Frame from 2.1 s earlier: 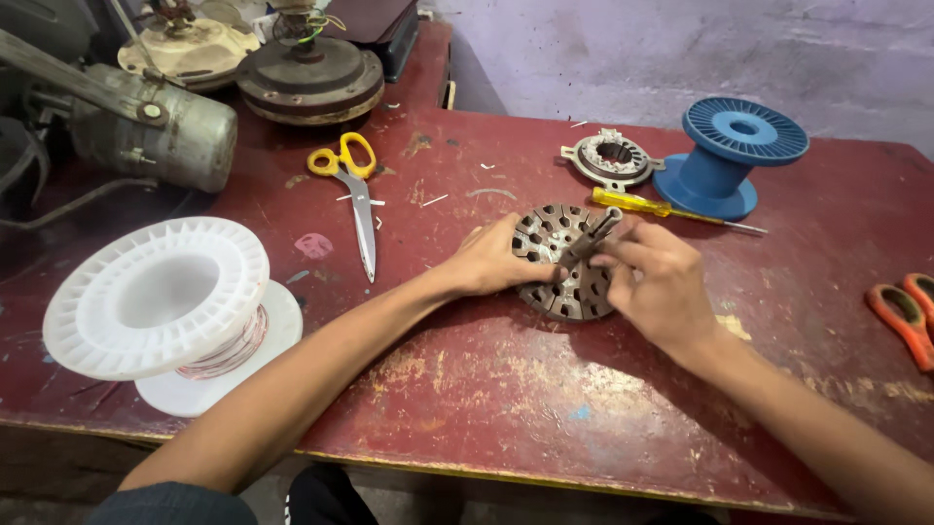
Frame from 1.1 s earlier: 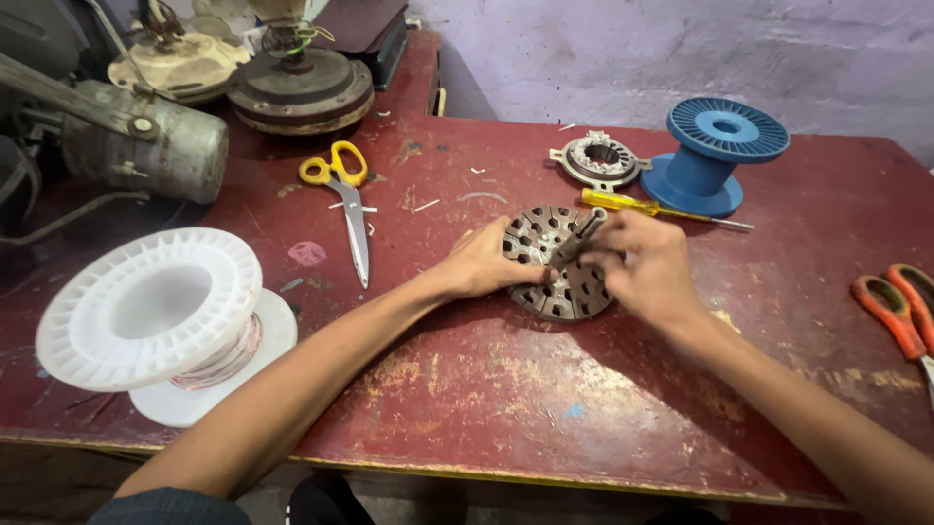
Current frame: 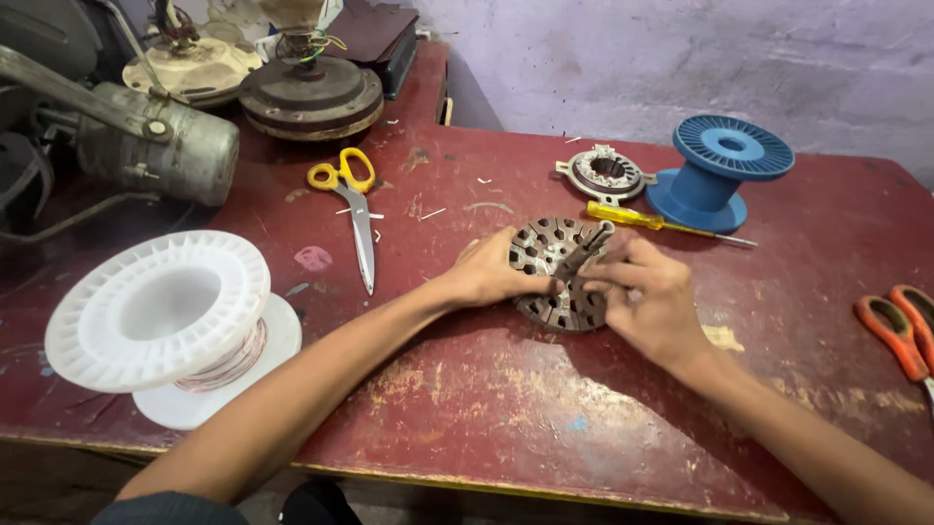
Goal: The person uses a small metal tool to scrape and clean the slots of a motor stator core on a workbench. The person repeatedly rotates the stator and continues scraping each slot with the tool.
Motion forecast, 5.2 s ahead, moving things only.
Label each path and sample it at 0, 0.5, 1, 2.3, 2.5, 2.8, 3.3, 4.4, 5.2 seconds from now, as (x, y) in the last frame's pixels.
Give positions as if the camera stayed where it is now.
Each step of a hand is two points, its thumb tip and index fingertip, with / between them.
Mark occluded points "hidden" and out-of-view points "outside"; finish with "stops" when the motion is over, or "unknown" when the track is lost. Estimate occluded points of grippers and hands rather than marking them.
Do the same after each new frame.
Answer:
small flat brown scraping tool: (587, 281) (587, 270) (572, 281) (565, 282) (581, 285) (576, 289) (586, 279) (592, 278) (599, 261)
right hand: (603, 266)/(588, 263) (597, 274)/(587, 258) (580, 290)/(574, 268) (575, 293)/(562, 273) (587, 293)/(574, 274) (583, 295)/(571, 276) (596, 281)/(588, 260) (611, 271)/(588, 260) (627, 267)/(604, 253)

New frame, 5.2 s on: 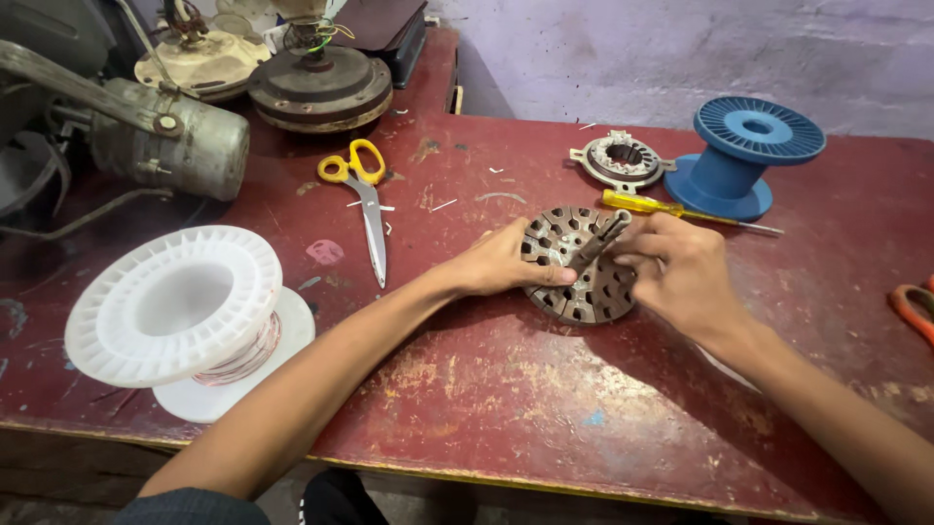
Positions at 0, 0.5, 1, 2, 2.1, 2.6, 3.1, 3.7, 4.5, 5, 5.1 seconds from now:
small flat brown scraping tool: (616, 255) (612, 249) hidden hidden hidden hidden hidden (678, 219) (657, 227) stops
left hand: (570, 281)/(543, 232) (571, 286)/(546, 234) (569, 285)/(547, 236) (569, 288)/(545, 239) (569, 287)/(546, 237) (567, 287)/(545, 238) (567, 285)/(541, 235) (556, 264)/(524, 182) (555, 259)/(546, 189) stops
right hand: (645, 261)/(621, 247) (638, 255)/(618, 239) (625, 254)/(607, 237) (641, 247)/(621, 242) (638, 245)/(617, 234) (639, 253)/(619, 247) (642, 278)/(608, 263) (687, 211)/(678, 204) (672, 207)/(654, 210) (666, 209)/(646, 218) (665, 210)/(644, 219)

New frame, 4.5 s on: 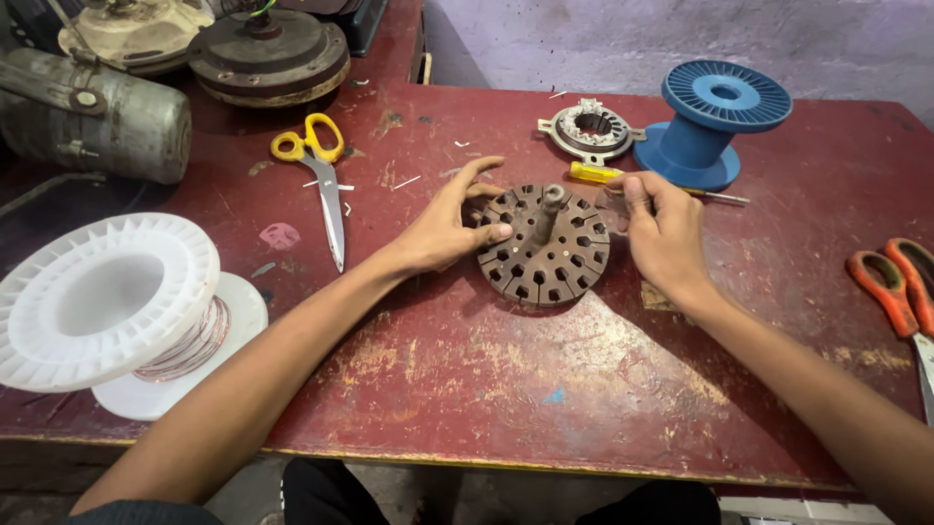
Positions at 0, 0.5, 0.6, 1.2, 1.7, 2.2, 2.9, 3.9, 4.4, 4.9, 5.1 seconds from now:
small flat brown scraping tool: (613, 200) (612, 205) (609, 203) (608, 206) (613, 190) (573, 217) (574, 254) (568, 245) (574, 229) (569, 243) (571, 242)
left hand: (509, 236)/(500, 162) (514, 234)/(502, 157) (510, 234)/(501, 158) (512, 235)/(503, 160) (517, 229)/(495, 176) (525, 258)/(509, 193) (525, 256)/(508, 190) (527, 271)/(506, 198) stops
right hand: (627, 178)/(611, 182) (622, 180)/(603, 190) (621, 182)/(602, 192) (621, 183)/(603, 192) (615, 187)/(613, 179) (578, 225)/(571, 206) (595, 250)/(570, 242) (599, 243)/(567, 231) (600, 240)/(574, 229) (598, 236)/(567, 226) (596, 232)/(571, 216)

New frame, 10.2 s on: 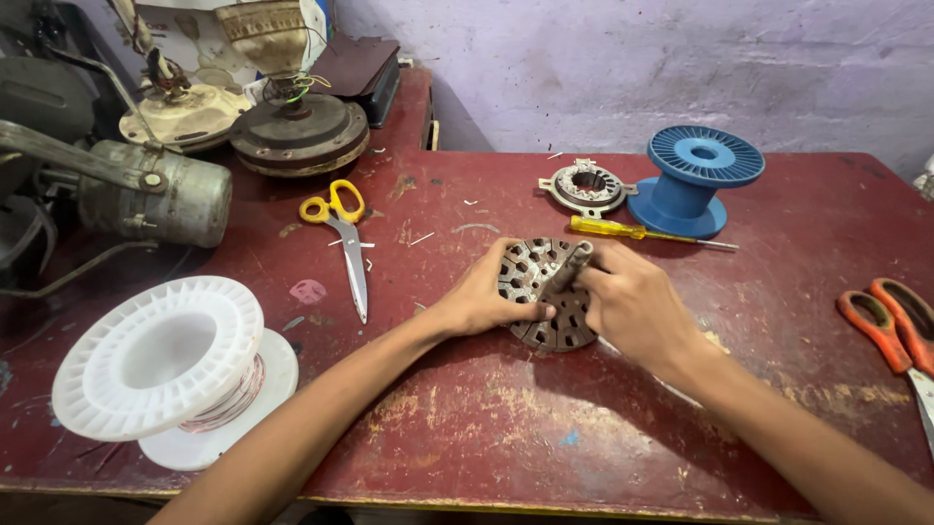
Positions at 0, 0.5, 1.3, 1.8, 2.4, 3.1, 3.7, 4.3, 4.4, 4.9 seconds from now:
right hand: (599, 292)/(581, 280) (603, 288)/(580, 274) (598, 284)/(584, 273) (613, 264)/(592, 258) (610, 273)/(583, 266) (609, 283)/(580, 270) (603, 273)/(579, 240) (605, 279)/(580, 263) (611, 294)/(580, 287) (611, 292)/(584, 286)

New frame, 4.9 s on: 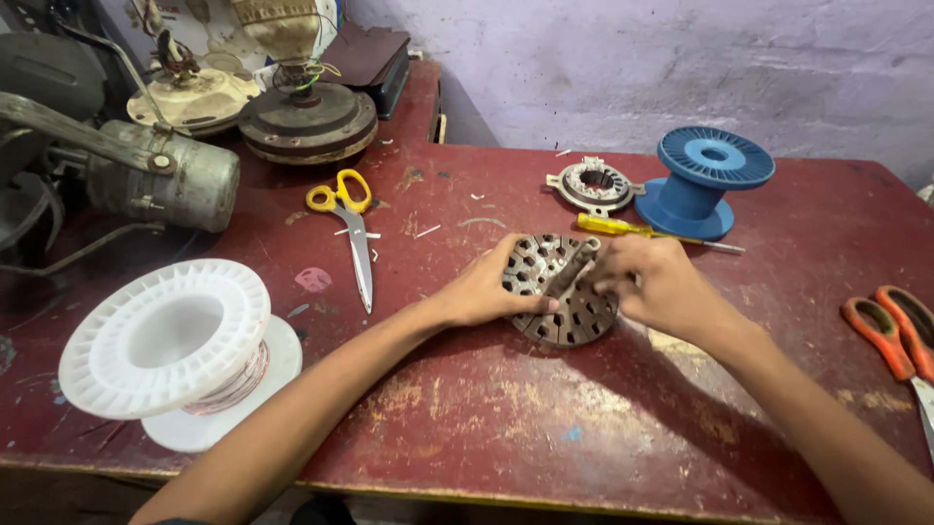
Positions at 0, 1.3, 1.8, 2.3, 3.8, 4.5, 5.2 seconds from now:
small flat brown scraping tool: (591, 286) (582, 277) (589, 282) (592, 274) (590, 279) (562, 317) (582, 291)
left hand: (553, 310)/(530, 246) (553, 312)/(528, 244) (552, 313)/(527, 242) (552, 313)/(529, 241) (552, 311)/(530, 245) (536, 265)/(523, 235) (533, 264)/(522, 236)
right hand: (619, 289)/(592, 281) (587, 285)/(582, 270) (589, 292)/(579, 269) (599, 281)/(586, 259) (602, 285)/(588, 276) (589, 316)/(548, 310) (602, 302)/(583, 280)

